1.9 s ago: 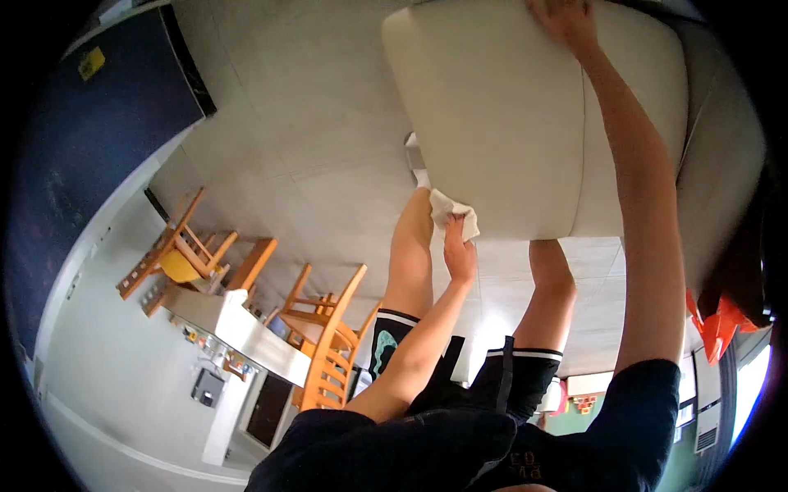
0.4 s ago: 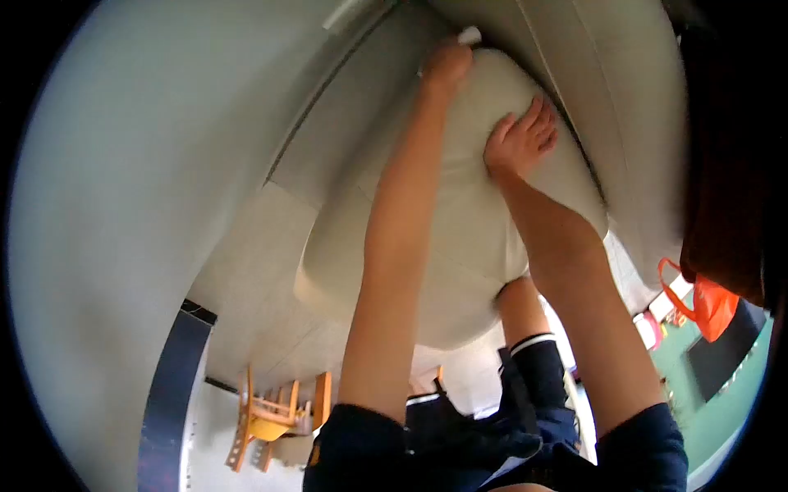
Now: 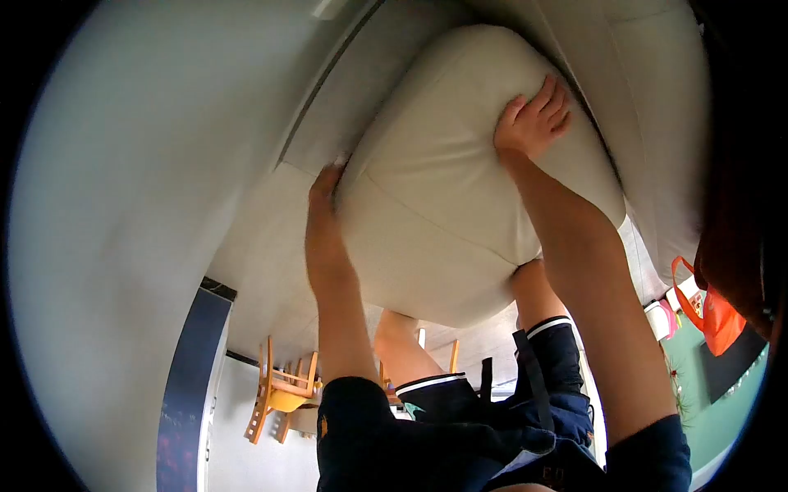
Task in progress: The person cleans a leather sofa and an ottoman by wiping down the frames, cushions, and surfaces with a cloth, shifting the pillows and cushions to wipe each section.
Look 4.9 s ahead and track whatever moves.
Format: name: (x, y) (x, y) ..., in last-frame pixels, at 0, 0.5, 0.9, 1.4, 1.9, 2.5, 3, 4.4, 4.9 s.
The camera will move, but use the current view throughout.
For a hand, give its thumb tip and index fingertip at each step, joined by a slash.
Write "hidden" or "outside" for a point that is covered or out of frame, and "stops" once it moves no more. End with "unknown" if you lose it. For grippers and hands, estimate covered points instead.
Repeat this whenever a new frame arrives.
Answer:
white cleaning cloth: (339, 161) (399, 78) (374, 128) (370, 309) (382, 305) (337, 291) (384, 284) (409, 281) (273, 238)
left hand: (351, 155)/(353, 160) (402, 89)/(395, 91) (382, 154)/(378, 147) (395, 315)/(389, 308) (390, 307)/(399, 299) (348, 293)/(344, 291) (388, 287)/(392, 284) (407, 281)/(416, 274) (282, 244)/(282, 233)
right hand: (519, 94)/(550, 75) (519, 96)/(549, 79) (525, 99)/(552, 82) (489, 100)/(516, 76) (512, 115)/(531, 85) (376, 122)/(381, 85) (265, 191)/(261, 165) (272, 195)/(268, 173) (281, 179)/(279, 169)

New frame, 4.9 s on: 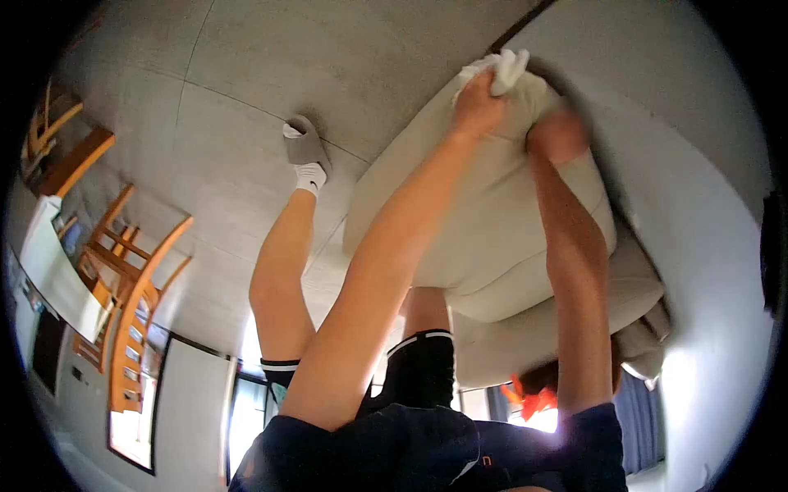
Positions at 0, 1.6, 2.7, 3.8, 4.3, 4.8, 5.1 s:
white cleaning cloth: (500, 69) (443, 289) (378, 251) (361, 305) (436, 438) (498, 447) (543, 404)
brown plush chipmunk seat cushion: (542, 379) (542, 379) (542, 379) (542, 379) (542, 379) (542, 379) (578, 319)
orange tote bag: (532, 400) (532, 400) (532, 400) (532, 400) (532, 400) (532, 400) (544, 368)
left hand: (504, 91)/(491, 75) (440, 288)/(441, 288) (373, 255)/(378, 249) (370, 305)/(369, 294) (445, 434)/(447, 425) (521, 448)/(535, 439) (573, 400)/(592, 393)
right hand: (561, 115)/(567, 116) (450, 364)/(456, 372) (391, 311)/(400, 302) (392, 334)/(401, 323) (438, 450)/(443, 433) (501, 451)/(505, 443) (546, 408)/(547, 401)

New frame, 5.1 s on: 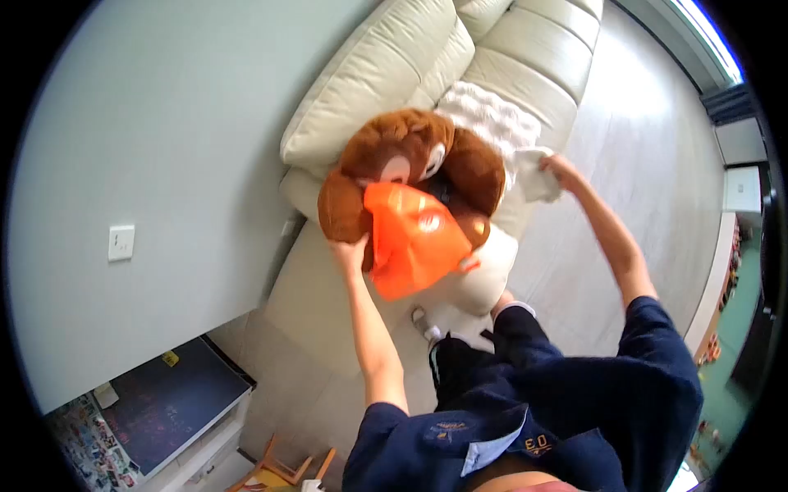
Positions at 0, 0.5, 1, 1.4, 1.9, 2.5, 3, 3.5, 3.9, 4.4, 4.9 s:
white cleaning cloth: (533, 175) (480, 186) (470, 199) (409, 207) (405, 201) (455, 267) (526, 281) (583, 249) (596, 206) (601, 208) (544, 207)
brown plush chipmunk seat cushion: (406, 178) (402, 179) (403, 212) (360, 224) (351, 220) stops
orange tote bag: (415, 237) (414, 247) (455, 264) (402, 264) (377, 253) (368, 253) stops
left hand: (364, 235)/(330, 234) (369, 226)/(352, 229) (388, 268)/(381, 271) (347, 276)/(341, 279) (349, 272)/(348, 273) (458, 270)/(443, 269) (535, 281)/(519, 279) (592, 249)/(577, 248) (596, 208)/(583, 202) (598, 213)/(594, 210) (549, 213)/(538, 214)
right hand: (537, 168)/(534, 166) (479, 171)/(479, 174) (468, 182)/(465, 186) (405, 194)/(405, 195) (406, 194)/(407, 187) (451, 238)/(433, 238) (586, 193)/(583, 193) (645, 174)/(642, 174) (685, 100)/(680, 97) (682, 36)/(677, 29) (596, 18)/(584, 10)

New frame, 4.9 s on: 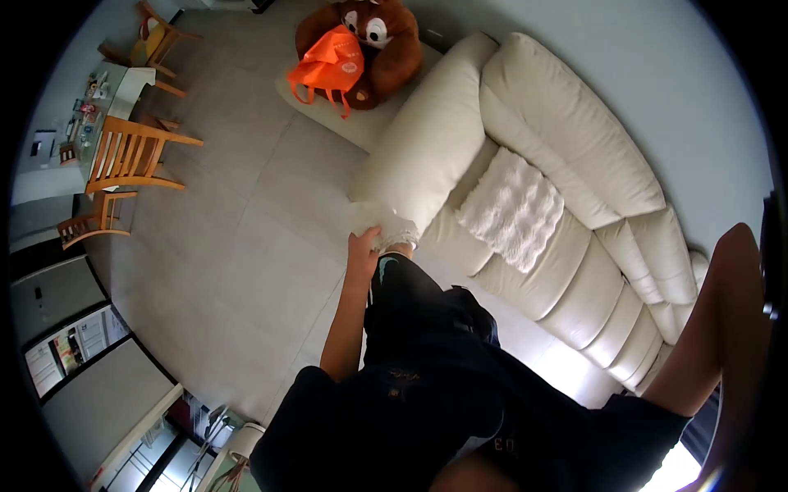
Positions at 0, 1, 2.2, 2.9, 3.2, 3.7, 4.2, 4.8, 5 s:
white cleaning cloth: (387, 226) (367, 180) (413, 116) (395, 142) (367, 207) (389, 194) (471, 79) (399, 245) (345, 224)
left hand: (380, 233)/(376, 218) (385, 170)/(364, 173) (422, 135)/(428, 118) (411, 145)/(397, 133) (375, 212)/(368, 202) (400, 178)/(384, 183) (483, 98)/(483, 83) (391, 249)/(383, 248) (371, 226)/(353, 222)
right hand: (706, 230)/(710, 205) (531, 36)/(528, 33) (527, 38)/(520, 36) (523, 39)/(522, 34) (525, 35)/(524, 31) (526, 38)/(526, 31) (527, 38)/(522, 35) (528, 36)/(527, 30) (530, 35)/(529, 27)

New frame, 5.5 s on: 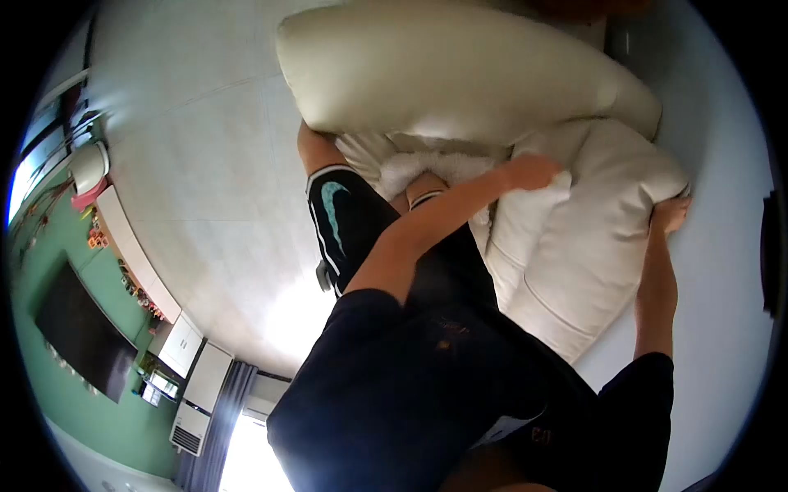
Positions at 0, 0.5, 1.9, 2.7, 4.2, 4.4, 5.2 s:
white cleaning cloth: (550, 187) (205, 173) (420, 105) (305, 160) (585, 109) (664, 152) (640, 144)
left hand: (546, 175)/(552, 163) (235, 139)/(236, 148) (461, 99)/(447, 99) (317, 161)/(302, 169) (605, 133)/(603, 122) (676, 195)/(684, 183) (640, 157)/(644, 142)
right hand: (682, 194)/(687, 192) (676, 202)/(685, 201) (669, 194)/(683, 202) (677, 183)/(684, 191) (674, 196)/(690, 205) (668, 200)/(686, 210) (616, 305)/(628, 300)

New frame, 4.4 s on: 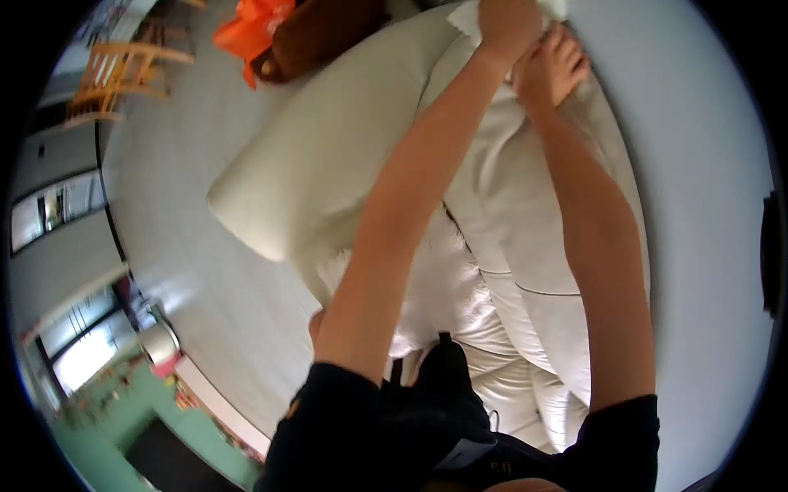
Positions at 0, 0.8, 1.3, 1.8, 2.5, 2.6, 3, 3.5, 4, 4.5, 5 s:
white cleaning cloth: (468, 18) (312, 62) (510, 92) (578, 271) (432, 181) (548, 206) (635, 367) (623, 387) (471, 312) (243, 187) (460, 53)
left hand: (532, 28)/(528, 11) (322, 67)/(330, 52) (549, 119)/(539, 73) (566, 298)/(572, 277) (440, 187)/(410, 169) (554, 214)/(540, 206) (612, 385)/(632, 381) (608, 403)/(621, 401) (454, 344)/(457, 327) (244, 197)/(252, 208) (487, 88)/(463, 50)
right hand: (534, 43)/(558, 24) (619, 219)/(638, 198) (622, 212)/(637, 195) (633, 218)/(640, 197) (629, 377)/(645, 374) (630, 374)/(645, 371) (632, 372)/(644, 368) (634, 343)/(643, 333) (647, 349)/(649, 341) (603, 131)/(610, 122) (614, 130)/(620, 121)

